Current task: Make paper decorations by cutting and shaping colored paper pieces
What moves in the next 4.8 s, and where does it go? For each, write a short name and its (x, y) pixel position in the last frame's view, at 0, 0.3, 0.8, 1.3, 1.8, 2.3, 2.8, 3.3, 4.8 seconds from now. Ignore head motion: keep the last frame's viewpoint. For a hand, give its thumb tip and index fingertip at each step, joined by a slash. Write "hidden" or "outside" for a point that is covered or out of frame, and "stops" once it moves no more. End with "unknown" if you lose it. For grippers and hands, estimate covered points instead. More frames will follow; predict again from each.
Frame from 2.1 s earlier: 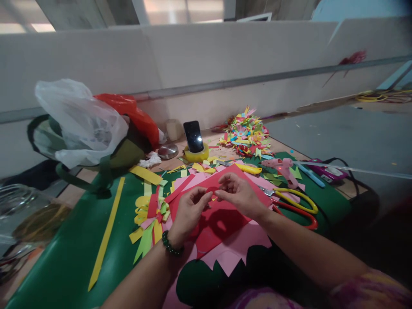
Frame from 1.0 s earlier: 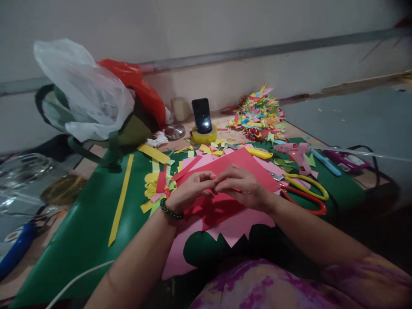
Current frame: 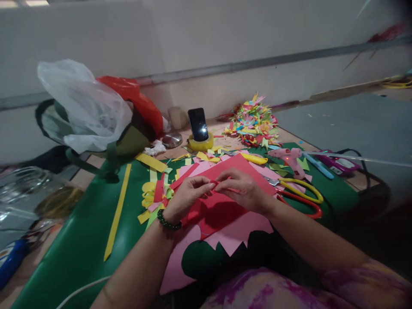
large red paper sheet: (221, 202) (221, 202) (221, 202) (221, 202) (221, 202) (221, 202) (221, 202) (221, 202) (230, 161)
scissors with red and yellow handles: (291, 191) (291, 191) (291, 191) (291, 191) (291, 191) (291, 191) (291, 191) (290, 189) (376, 203)
small folded red paper piece: (214, 185) (216, 184) (218, 184) (218, 185) (218, 186) (218, 187) (206, 178) (182, 172) hidden
left hand: (219, 184)/(214, 189) (220, 186)/(218, 189) (221, 188)/(221, 189) (221, 189)/(220, 186) (221, 187)/(221, 189) (220, 185)/(216, 185) (209, 176)/(206, 181) (186, 167)/(180, 167) (191, 142)/(184, 147)
right hand: (218, 190)/(215, 193) (219, 183)/(219, 187) (219, 184)/(221, 188) (220, 185)/(221, 188) (221, 185)/(222, 188) (219, 184)/(226, 182) (229, 182)/(227, 178) (287, 203)/(276, 191) (359, 209)/(323, 201)

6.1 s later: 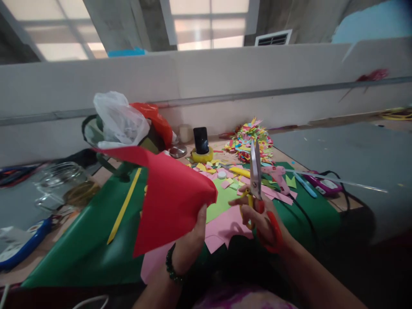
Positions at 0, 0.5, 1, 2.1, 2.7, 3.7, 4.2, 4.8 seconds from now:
large red paper sheet: (171, 197) (220, 186) (209, 166) (188, 195) (185, 196) (180, 202) (179, 202) (178, 199)
scissors with red and yellow handles: (258, 201) (243, 184) (256, 187) (247, 231) (243, 230) (244, 233) (243, 234) (245, 237)
left hand: (197, 211)/(191, 202) (207, 225)/(198, 209) (214, 205)/(210, 201) (209, 200)/(204, 197) (207, 201)/(203, 199) (207, 202)/(201, 202) (205, 202)/(197, 199) (203, 204)/(193, 198)
right hand: (239, 200)/(237, 192) (223, 188)/(223, 181) (229, 192)/(229, 187) (247, 239)/(230, 232) (248, 244)/(225, 229) (248, 247)/(235, 244) (250, 252)/(234, 245) (252, 257)/(237, 250)

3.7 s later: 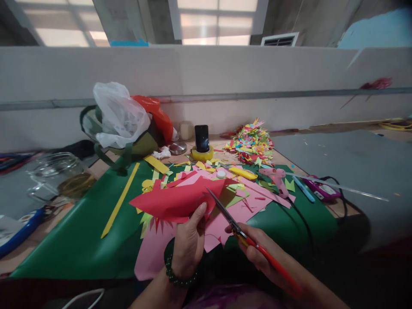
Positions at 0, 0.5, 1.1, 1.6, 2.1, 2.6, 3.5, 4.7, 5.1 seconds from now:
large red paper sheet: (179, 200) (179, 200) (178, 197) (182, 194) (190, 196) (196, 193) (204, 191) (204, 186) (207, 197)
scissors with red and yellow handles: (243, 234) (242, 235) (244, 238) (246, 241) (250, 245) (254, 245) (257, 247) (262, 240) (235, 232)
left hand: (206, 201)/(200, 201) (205, 201)/(197, 198) (202, 203)/(192, 196) (203, 206)/(195, 199) (204, 210)/(201, 200) (203, 213)/(203, 205) (207, 223)/(205, 221) (213, 222)/(213, 206) (200, 202)/(190, 197)
right hand: (247, 250)/(232, 245) (248, 255)/(231, 245) (250, 260)/(234, 251) (253, 264)/(243, 258) (262, 273)/(249, 264) (263, 274)/(255, 266) (264, 280)/(256, 265) (269, 262)/(253, 253) (234, 255)/(229, 243)

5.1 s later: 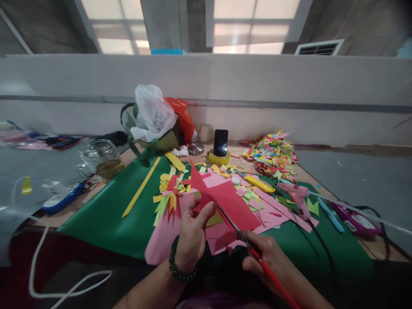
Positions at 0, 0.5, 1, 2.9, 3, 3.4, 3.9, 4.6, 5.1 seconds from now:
large red paper sheet: (222, 199) (215, 208) (216, 208) (197, 223) stops
scissors with red and yellow handles: (245, 240) (245, 238) (250, 239) (260, 229) (259, 225) (254, 210) (248, 232) (241, 232) (240, 236)
red paper circle cutout: hidden hidden hidden (192, 207) (190, 204) (221, 217) (206, 205) (204, 206) (202, 211)
left hand: (214, 202)/(204, 196) (206, 210)/(204, 202) (208, 214)/(207, 209) (204, 211)/(199, 209) (205, 207)/(197, 207) (238, 227)/(227, 227) (216, 208)/(214, 214) (214, 208)/(212, 210) (212, 213)/(212, 216)
right hand: (242, 263)/(236, 251) (256, 257)/(236, 251) (258, 268)/(245, 253) (265, 263)/(242, 242) unknown

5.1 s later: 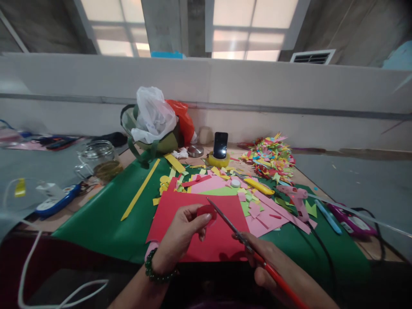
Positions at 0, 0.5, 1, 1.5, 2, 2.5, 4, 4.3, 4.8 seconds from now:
scissors with red and yellow handles: (244, 238) (243, 242) (242, 246) (243, 246) (245, 247) (247, 250) hidden (289, 230) (296, 229)
red paper circle cutout: (206, 213) (205, 215) (204, 217) (206, 217) (203, 218) (202, 217) (200, 220) (190, 225) (168, 198)
left hand: (216, 215)/(215, 219) (215, 216)/(214, 222) (216, 219)/(215, 224) (218, 221)/(217, 224) (217, 219)/(214, 225) (215, 217)/(210, 225) (204, 224)/(205, 217) (196, 229)/(193, 225) (172, 201)/(164, 201)

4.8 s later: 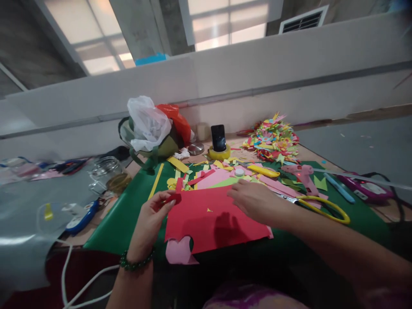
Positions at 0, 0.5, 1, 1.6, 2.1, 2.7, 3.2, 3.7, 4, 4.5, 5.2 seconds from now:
red paper circle cutout: (174, 198) (171, 193) (216, 169) (216, 172) (215, 171) (214, 174) stops
left hand: (178, 200)/(171, 201) (177, 192)/(172, 191) (221, 169)/(220, 171) (218, 170)/(220, 172) (218, 170)/(215, 176) (218, 172)/(215, 178) (215, 174)/(212, 177) (214, 176)/(216, 179) (219, 174)/(220, 180) (216, 173)/(216, 176) (216, 175)/(220, 179)

